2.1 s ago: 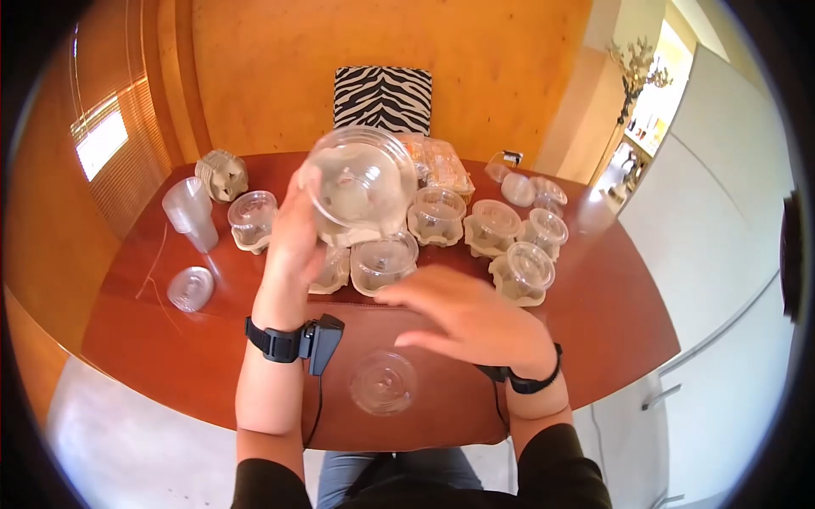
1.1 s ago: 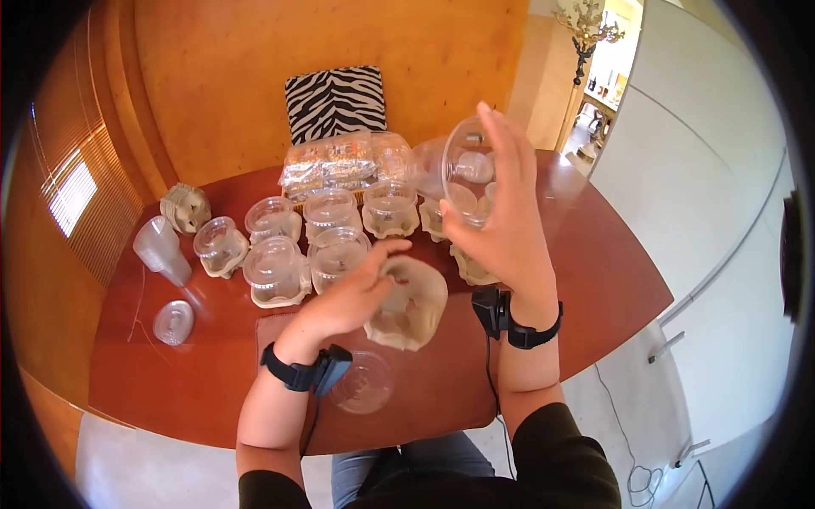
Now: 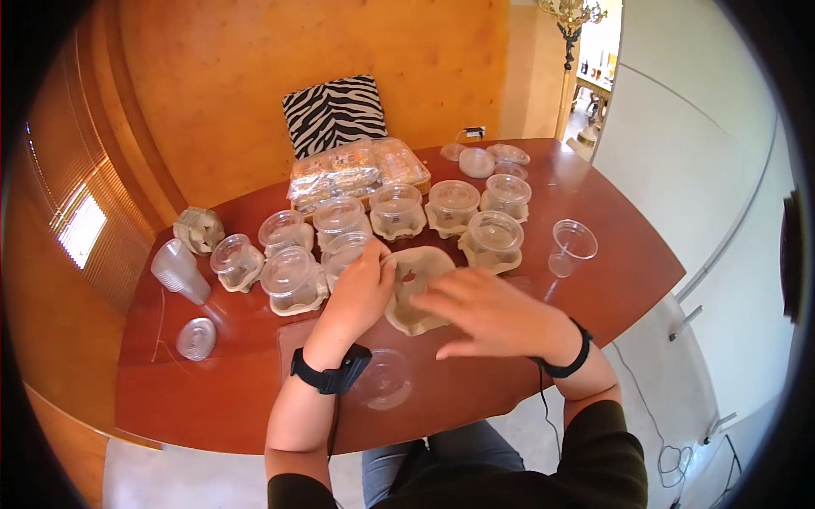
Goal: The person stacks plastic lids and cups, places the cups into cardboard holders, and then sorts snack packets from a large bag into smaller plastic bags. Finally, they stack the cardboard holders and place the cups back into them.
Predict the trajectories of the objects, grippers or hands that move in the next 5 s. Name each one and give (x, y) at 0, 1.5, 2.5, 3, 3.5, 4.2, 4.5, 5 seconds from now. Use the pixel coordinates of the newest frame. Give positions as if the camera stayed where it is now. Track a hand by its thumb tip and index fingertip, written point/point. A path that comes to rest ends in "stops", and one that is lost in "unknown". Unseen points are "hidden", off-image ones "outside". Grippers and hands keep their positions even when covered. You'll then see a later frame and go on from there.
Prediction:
cardboard cup holder: (418, 288) (409, 273) stops
clear plastic lid: (348, 253) (350, 258) (355, 262) (364, 311) (374, 360) (353, 374) stops
clear plastic lid: (288, 271) (288, 271) (288, 271) (288, 271) (288, 271) (261, 281) (263, 279) (268, 272)
left hand: (393, 262)/(385, 260) (343, 285)/(341, 246) (346, 287)/(347, 217) (347, 289)/(325, 212) (299, 284)/(284, 243) (285, 308)/(270, 246) (282, 306)/(262, 245) (288, 303)/(252, 236)
right hand: (443, 344)/(419, 301) (361, 282)/(354, 246) (356, 281)/(365, 263) (376, 233)/(367, 222) (361, 344)/(351, 340) (290, 296)/(279, 279) (286, 298)/(284, 283) (288, 287)/(289, 276)

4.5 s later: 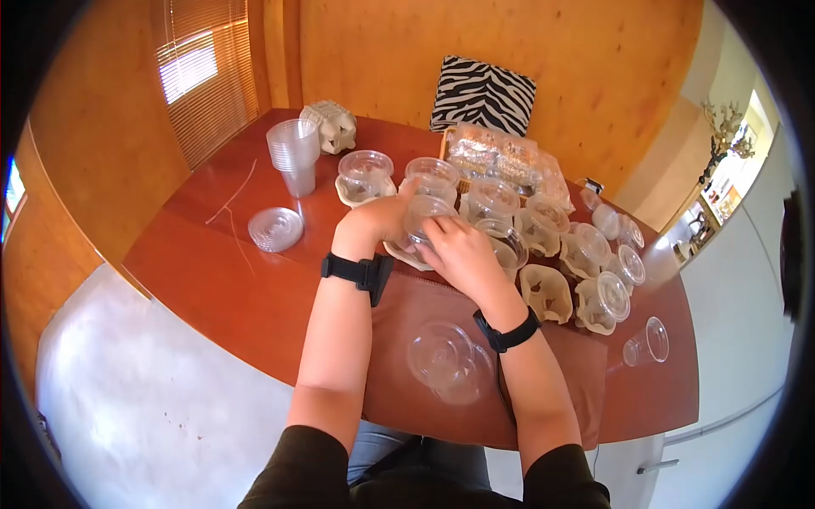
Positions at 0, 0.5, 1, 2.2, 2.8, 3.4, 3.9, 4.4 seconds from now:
clear plastic lid: (429, 219) (435, 215) (431, 216) (482, 200) (427, 327) stops
left hand: (400, 250)/(411, 180) (410, 251)/(409, 166) (406, 254)/(406, 171) (405, 229)/(412, 184) (382, 179)/(383, 159) (360, 191)/(372, 164) (361, 188)/(370, 165) (366, 199)/(334, 137)
right hand: (423, 248)/(433, 232) (433, 239)/(442, 229) (439, 231)/(439, 216) (513, 191)/(516, 170) (426, 297)/(422, 283) (384, 173)/(382, 160) (364, 188)/(383, 181) (367, 177)/(381, 178)

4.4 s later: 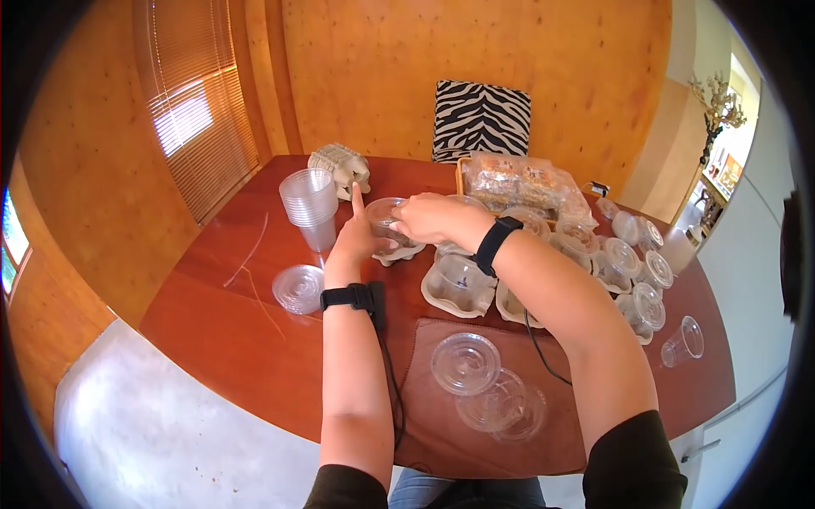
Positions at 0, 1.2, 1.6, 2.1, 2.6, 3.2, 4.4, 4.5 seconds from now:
clear plastic lid: (387, 214) (465, 360) stops
clear plastic lid: (461, 213) (461, 213) (461, 213) (457, 210) (460, 210) (457, 210) (525, 313) (527, 353)
left hand: (393, 247)/(350, 185) (388, 235)/(374, 184) (426, 218)/(425, 185) (438, 233)/(447, 214) (445, 220)/(453, 205) (449, 223)/(445, 205) (449, 212)/(444, 191) (451, 211)/(447, 188)
right hand: (394, 226)/(407, 224) (479, 350)/(474, 322) (488, 276)/(492, 258) (473, 236)/(466, 216) (471, 232)/(475, 224) (470, 221)/(466, 215) (541, 276)/(528, 276) (538, 324)/(529, 324)

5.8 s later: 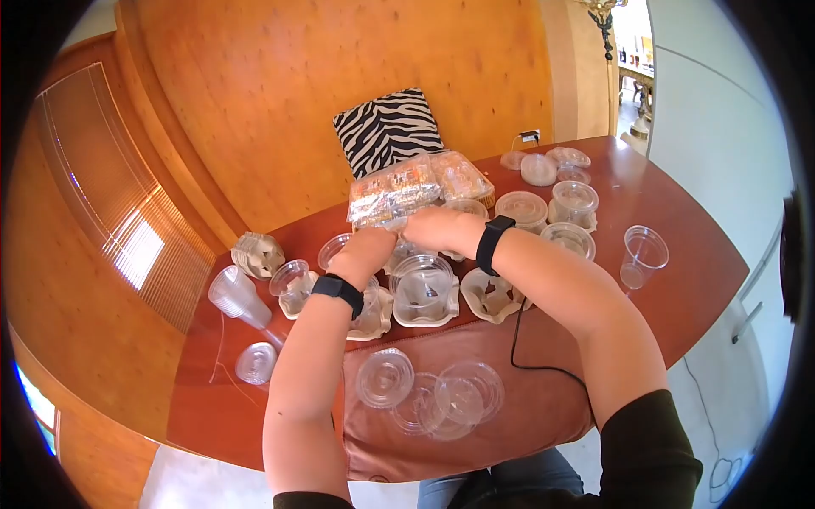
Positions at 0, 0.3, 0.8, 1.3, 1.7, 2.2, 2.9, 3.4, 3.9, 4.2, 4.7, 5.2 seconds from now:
clear plastic lid: (401, 229) (402, 235) (402, 234) (399, 234) (405, 226) (389, 196) (497, 366) stops
clear plastic lid: (465, 209) (465, 209) (465, 209) (465, 209) (465, 209) (465, 209) (465, 209) (461, 221) (460, 211) (460, 210) (464, 177) (520, 337)
left hand: (385, 243)/(389, 241) (386, 245)/(390, 240) (386, 246)/(389, 246) (391, 252)/(390, 242) (392, 252)/(386, 235) (386, 256)/(360, 196) (432, 350)/(447, 305) (446, 249)/(449, 222) (439, 230)/(441, 223) (448, 235)/(443, 225) (453, 229)/(439, 175) (429, 236)/(430, 212)
right hand: (418, 238)/(420, 238) (415, 244)/(415, 243) (414, 249)/(418, 245) (410, 246)/(416, 244) (404, 247)/(406, 242) (405, 184)/(403, 176) (483, 334)/(486, 330) (476, 240)/(457, 215) (477, 228)/(478, 223) (478, 225)/(479, 225) (480, 178)/(476, 171) (514, 307)/(514, 305)

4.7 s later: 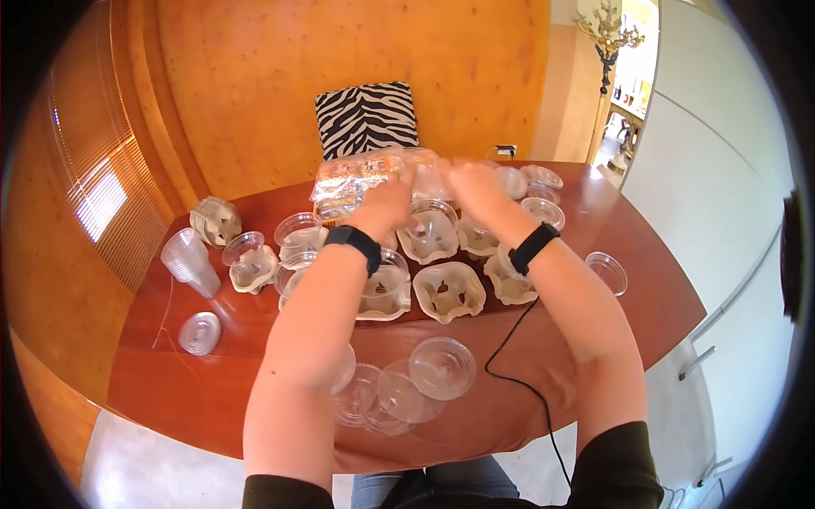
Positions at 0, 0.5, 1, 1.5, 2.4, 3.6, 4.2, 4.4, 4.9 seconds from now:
clear plastic lid: (341, 366) (341, 366) (341, 366) (341, 366) (341, 366) (352, 354) hidden hidden hidden
clear plastic lid: (436, 176) (467, 342) (469, 361) (469, 361) (469, 361) (457, 379) hidden hidden hidden
clear plastic lid: (488, 215) (488, 215) (486, 215) (486, 216) (497, 192) (440, 357) (427, 374) (424, 377) (407, 358)
left hand: (415, 225)/(411, 169) (390, 228)/(395, 204) (458, 232)/(462, 220) (476, 218)/(475, 221) (480, 225)/(485, 176) (367, 430)/(370, 354) (386, 415)/(397, 348) (388, 415)/(402, 352) (374, 417)/(375, 349)
right hand: (452, 180)/(449, 172) (465, 311)/(466, 310) (492, 228)/(498, 213) (498, 233)/(499, 225) (514, 199)/(518, 200) (473, 409)/(460, 333) (437, 404)/(430, 329) (433, 407)/(422, 331) (416, 385)/(409, 310)

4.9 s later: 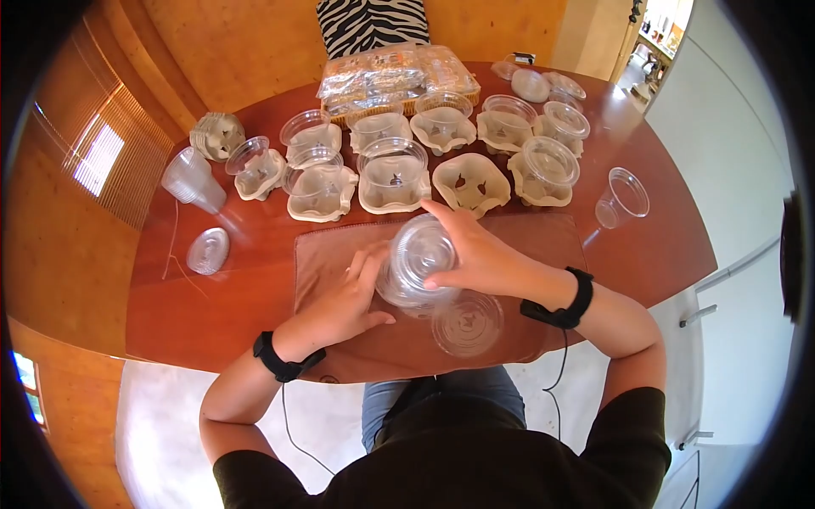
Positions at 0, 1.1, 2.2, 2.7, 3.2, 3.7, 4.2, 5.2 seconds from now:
clear plastic lid: (467, 323) (511, 258) (440, 273) (440, 273) (440, 273) (440, 273) (440, 273) hidden
clear plastic lid: (425, 255) (431, 271) hidden hidden hidden hidden hidden hidden
clear plastic lid: (550, 160) (550, 160) (550, 160) (551, 158) (552, 155) (554, 151) (534, 145) (466, 249)
left hand: (390, 320)/(391, 245) (398, 309)/(424, 250) (425, 318)/(439, 232) (449, 271)/(464, 193) (533, 246)/(534, 186) (524, 222)/(540, 173) (488, 174)/(486, 123) (529, 170)/(548, 123)
right hand: (435, 284)/(428, 203) (519, 245)/(522, 229) (523, 263)/(504, 183) (554, 194)/(552, 158) (551, 184)/(551, 162) (555, 173)/(558, 162) (567, 146)/(566, 129) (582, 123)/(582, 99)

